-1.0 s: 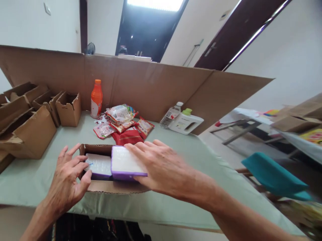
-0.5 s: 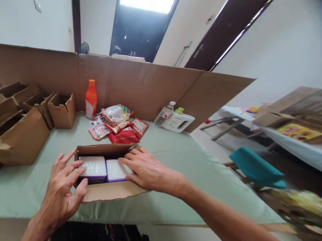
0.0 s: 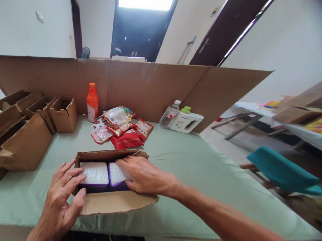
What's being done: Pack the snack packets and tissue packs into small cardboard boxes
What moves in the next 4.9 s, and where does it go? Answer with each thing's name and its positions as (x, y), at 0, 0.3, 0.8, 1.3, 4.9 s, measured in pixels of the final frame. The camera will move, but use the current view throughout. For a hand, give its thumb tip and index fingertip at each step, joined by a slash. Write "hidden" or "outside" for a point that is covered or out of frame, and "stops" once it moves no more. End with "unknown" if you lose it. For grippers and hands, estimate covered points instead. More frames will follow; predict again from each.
purple and white tissue pack: (120, 174) (120, 167) (120, 167) (120, 167) hidden
small cardboard box: (112, 184) (111, 179) (117, 173) (115, 163) (212, 134)
small cardboard box: (64, 116) (64, 116) (64, 116) (64, 116) (108, 169)
left hand: (80, 188)/(88, 177) (74, 187)/(71, 162) (77, 201)/(87, 179) (83, 180)/(78, 161) (91, 191)/(94, 184)
right hand: (127, 181)/(119, 170) (134, 164)/(127, 158) (120, 156)/(113, 150) (148, 164)/(131, 153) (137, 189)/(129, 167)

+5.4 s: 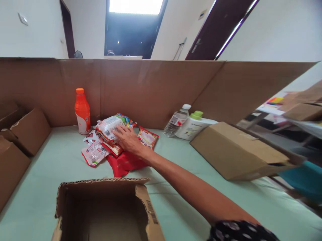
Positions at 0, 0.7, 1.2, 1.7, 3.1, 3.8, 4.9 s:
small cardboard box: (106, 213) (106, 213) outside outside (109, 233) (113, 237) (108, 209)
clear and red snack packets: (113, 127) (141, 121) hidden outside (107, 221) (107, 221) hidden
right hand: (120, 141)/(114, 134) (172, 98)/(187, 115) (143, 208)/(143, 228) (89, 231)/(89, 213) (157, 232)/(142, 221) (139, 186)/(130, 183) outside/(116, 201)

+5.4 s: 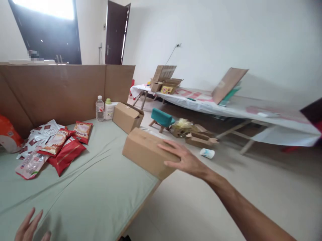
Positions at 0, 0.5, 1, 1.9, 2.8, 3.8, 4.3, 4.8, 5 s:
small cardboard box: (150, 153) (148, 143) stops
small cardboard box: outside outside outside (35, 226) (37, 215) (42, 227) (50, 223) (52, 231) (50, 228)
large red snack packet: (67, 155) (67, 155) (67, 155) (67, 155) (74, 148) (19, 240) outside stops
red and orange snack packet: (55, 142) (55, 142) (55, 142) (55, 142) (55, 142) (55, 142) (55, 142) (53, 151) (59, 143)
right hand: (163, 161)/(157, 146) (164, 135)/(164, 128) (92, 214)/(84, 205) (77, 196)/(68, 199) (88, 150)/(86, 148) (57, 202)/(60, 204) (34, 208)/(31, 209) (60, 150)/(55, 151) (61, 142)/(59, 143)

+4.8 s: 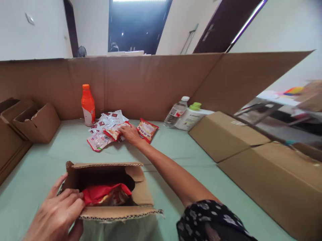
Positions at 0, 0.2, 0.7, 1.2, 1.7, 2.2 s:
small cardboard box: (108, 193) (107, 192) (107, 206) (108, 196) (104, 194) (109, 189)
red and orange snack packet: (117, 131) (127, 127) (98, 180) (94, 179) (91, 185) (109, 181)
left hand: (75, 210)/(87, 212) (78, 209)/(88, 212) (75, 213)/(83, 219) (73, 215)/(79, 222) (75, 212)/(83, 215) (69, 204)/(75, 190)
right hand: (123, 133)/(117, 132) (130, 126)/(127, 126) (116, 180)/(111, 188) (104, 177)/(107, 179) (97, 192)/(87, 188) (127, 158)/(119, 157)

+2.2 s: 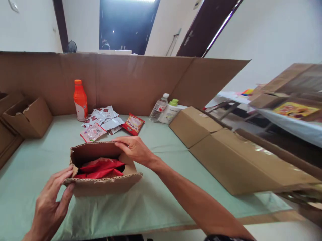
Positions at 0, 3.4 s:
small cardboard box: (102, 169) (177, 126)
right hand: (117, 144)/(111, 145) (143, 162)/(138, 156)

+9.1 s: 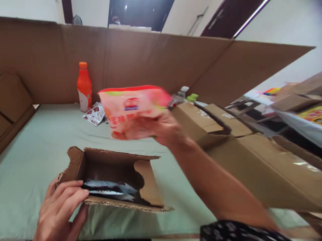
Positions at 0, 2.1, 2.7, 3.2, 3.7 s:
small cardboard box: (113, 179) (112, 191) (109, 176) (114, 171) (117, 167)
pink snack packet: (134, 110) (107, 187) stops
white sachet with red print: hidden (159, 125) (98, 166) (112, 160) (112, 160)
right hand: (131, 122)/(120, 121) (159, 134)/(151, 128) (109, 176)/(102, 171) (162, 212)/(146, 155) (150, 194)/(152, 155)

